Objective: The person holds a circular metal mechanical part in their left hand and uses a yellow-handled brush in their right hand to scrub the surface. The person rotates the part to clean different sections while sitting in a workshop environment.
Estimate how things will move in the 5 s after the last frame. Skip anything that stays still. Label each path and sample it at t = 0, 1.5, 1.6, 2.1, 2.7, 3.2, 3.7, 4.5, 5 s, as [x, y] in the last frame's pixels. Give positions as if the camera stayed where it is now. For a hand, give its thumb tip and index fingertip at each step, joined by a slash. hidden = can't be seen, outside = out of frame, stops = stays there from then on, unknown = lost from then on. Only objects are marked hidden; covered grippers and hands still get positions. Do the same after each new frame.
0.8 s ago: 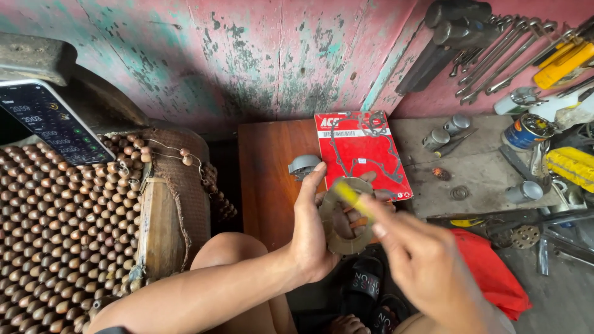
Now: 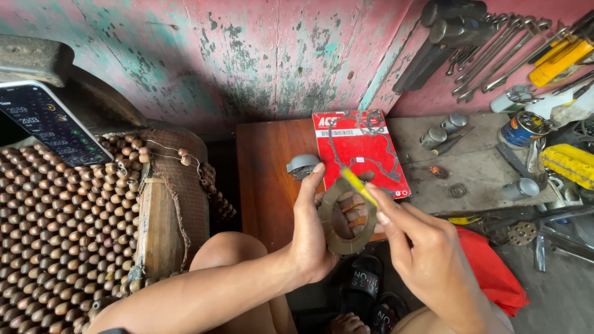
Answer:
circular metal clutch plate: [348, 217] [347, 220] [345, 221] [347, 223] [357, 228] [364, 237] [363, 238] [360, 234] [361, 232]
yellow-handled brush: [366, 193] [365, 194] [353, 208] [348, 210] [351, 226] [360, 237] [375, 220] [367, 222] [369, 213]
left hand: [320, 165]/[363, 188] [323, 167]/[365, 191] [322, 168]/[367, 191] [324, 168]/[363, 196] [332, 167]/[389, 197] [344, 170]/[405, 209] [348, 172]/[400, 220] [343, 172]/[396, 207] [342, 168]/[396, 200]
right hand: [377, 226]/[363, 191] [380, 228]/[364, 193] [377, 231]/[360, 196] [375, 233]/[356, 197] [385, 250]/[362, 218] [398, 256]/[374, 226] [405, 247]/[385, 217] [398, 246]/[377, 215] [396, 237]/[377, 207]

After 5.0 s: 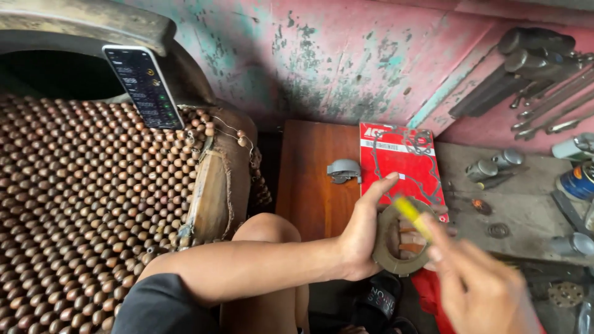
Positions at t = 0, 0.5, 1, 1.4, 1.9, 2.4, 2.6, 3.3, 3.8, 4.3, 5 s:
circular metal clutch plate: [405, 239] [406, 237] [408, 230] [408, 219] [405, 207] [407, 212] [410, 211] [408, 216] stops
yellow-handled brush: [419, 222] [429, 218] [437, 214] [420, 219] [426, 207] [446, 195] [458, 192] [429, 216] [427, 219] [439, 217] [456, 199]
left hand: [398, 174]/[448, 215] [400, 171]/[445, 217] [401, 168]/[450, 206] [400, 156]/[436, 198] [401, 149]/[439, 183] [404, 155]/[434, 188] [405, 153]/[425, 187] [404, 158]/[433, 191] [402, 157]/[429, 194] [406, 159]/[431, 195] [404, 162]/[423, 187]
right hand: [442, 252]/[429, 218] [448, 240]/[435, 214] [450, 234]/[434, 204] [445, 232]/[427, 202] [448, 221]/[431, 189] [455, 215]/[445, 186] [461, 220]/[452, 186] [452, 229]/[435, 199] [451, 231]/[435, 199] [457, 231]/[444, 202] [457, 215]/[449, 196]

